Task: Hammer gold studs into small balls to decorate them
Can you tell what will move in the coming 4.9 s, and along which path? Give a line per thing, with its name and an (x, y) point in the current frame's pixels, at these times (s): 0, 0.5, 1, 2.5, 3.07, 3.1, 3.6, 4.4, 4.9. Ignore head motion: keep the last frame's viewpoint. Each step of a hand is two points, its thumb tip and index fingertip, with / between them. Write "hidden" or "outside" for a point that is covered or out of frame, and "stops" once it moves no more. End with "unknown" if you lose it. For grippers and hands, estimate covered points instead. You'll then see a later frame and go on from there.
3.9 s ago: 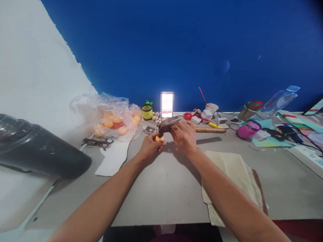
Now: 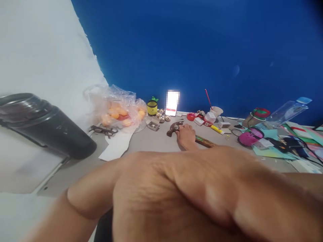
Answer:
small orange ball: hidden (168, 141) (157, 154) hidden (149, 130) (149, 131) (153, 132) (158, 132) (160, 134)
right hand: (177, 131)/(177, 130) (176, 131)/(178, 129) (176, 132)/(178, 130) (176, 132)/(178, 129) (176, 131)/(178, 129) (176, 131)/(178, 128) (162, 135)/(160, 136) (171, 127)/(172, 127) (164, 132)/(166, 133)

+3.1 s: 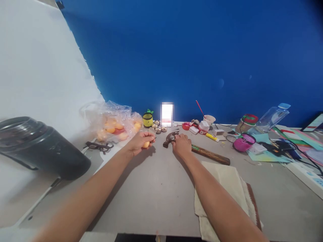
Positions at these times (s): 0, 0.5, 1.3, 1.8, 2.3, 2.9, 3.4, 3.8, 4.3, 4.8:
small orange ball: (146, 144) (150, 144) (155, 145) (157, 146) (157, 148) stops
left hand: (155, 139)/(154, 139) (161, 147)/(158, 144) (161, 147)/(161, 141) (162, 150)/(159, 142) (164, 151)/(163, 144) (165, 151)/(165, 148) (165, 151)/(164, 150) stops
right hand: (173, 142)/(175, 139) (159, 147)/(158, 149) (167, 138)/(169, 138) (161, 145)/(163, 145) (160, 147)/(163, 147) (160, 148)/(162, 148) stops

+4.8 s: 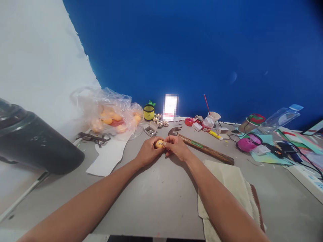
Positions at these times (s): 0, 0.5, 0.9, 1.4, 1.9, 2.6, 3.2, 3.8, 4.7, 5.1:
small orange ball: (159, 144) (160, 143) (160, 143) (159, 142) (157, 140) (156, 139) (156, 138) (155, 140) (156, 141) (154, 138)
claw hammer with wooden handle: (199, 146) (199, 146) (199, 146) (199, 146) (198, 147) (190, 135) (191, 134) (190, 136) (191, 139) (198, 145)
left hand: (166, 147)/(165, 145) (166, 149)/(166, 143) (166, 149)/(167, 142) (164, 147)/(166, 139) (162, 145)/(163, 137) (161, 143)/(160, 137) (160, 142)/(158, 135) (161, 143)/(159, 138) (161, 144)/(160, 138) (159, 140)/(158, 134)
right hand: (160, 145)/(164, 144) (162, 144)/(165, 142) (160, 144)/(165, 144) (170, 135)/(172, 137) (178, 138)/(180, 136) (174, 131)/(173, 131) (175, 130)/(174, 130) (173, 132)/(172, 132) (173, 134)/(171, 132) (179, 137)/(178, 134)

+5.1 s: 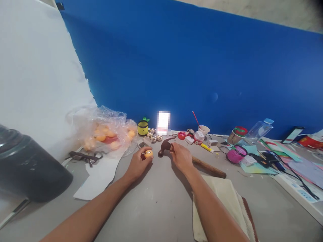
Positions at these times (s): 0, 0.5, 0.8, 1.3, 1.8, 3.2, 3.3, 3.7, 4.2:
small orange ball: (149, 154) (150, 155) (150, 156) (153, 157) (153, 158) (155, 156) (156, 156) (157, 154) (157, 153)
left hand: (153, 157)/(152, 150) (153, 155)/(155, 155) (155, 156)/(152, 149) (157, 156)/(156, 151) (156, 157)/(156, 151) (153, 154)/(154, 151) (151, 152)/(151, 150) (144, 144)/(145, 147) (147, 149)/(146, 150)
right hand: (173, 152)/(172, 148) (174, 151)/(173, 149) (158, 161)/(155, 151) (155, 161)/(151, 156) (153, 162)/(151, 156) (153, 162)/(153, 155) (155, 160)/(154, 154) (157, 158)/(156, 152) (157, 157)/(156, 153)

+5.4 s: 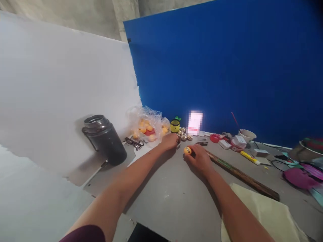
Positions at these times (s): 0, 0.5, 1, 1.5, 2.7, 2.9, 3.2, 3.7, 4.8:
left hand: (175, 145)/(176, 146) (175, 138)/(175, 141) (172, 139)/(174, 140) (185, 145)/(179, 148) (188, 150)/(186, 147) (190, 154)/(184, 150) (190, 158)/(186, 150) (190, 158)/(188, 151) (191, 160)/(187, 153)
right hand: (187, 154)/(186, 149) (186, 153)/(186, 149) (186, 153)/(186, 149) (179, 156)/(180, 149) (190, 148)/(192, 148) (191, 149)/(192, 149) (189, 151)/(190, 152) (188, 153)/(189, 154) (187, 155)/(189, 156)

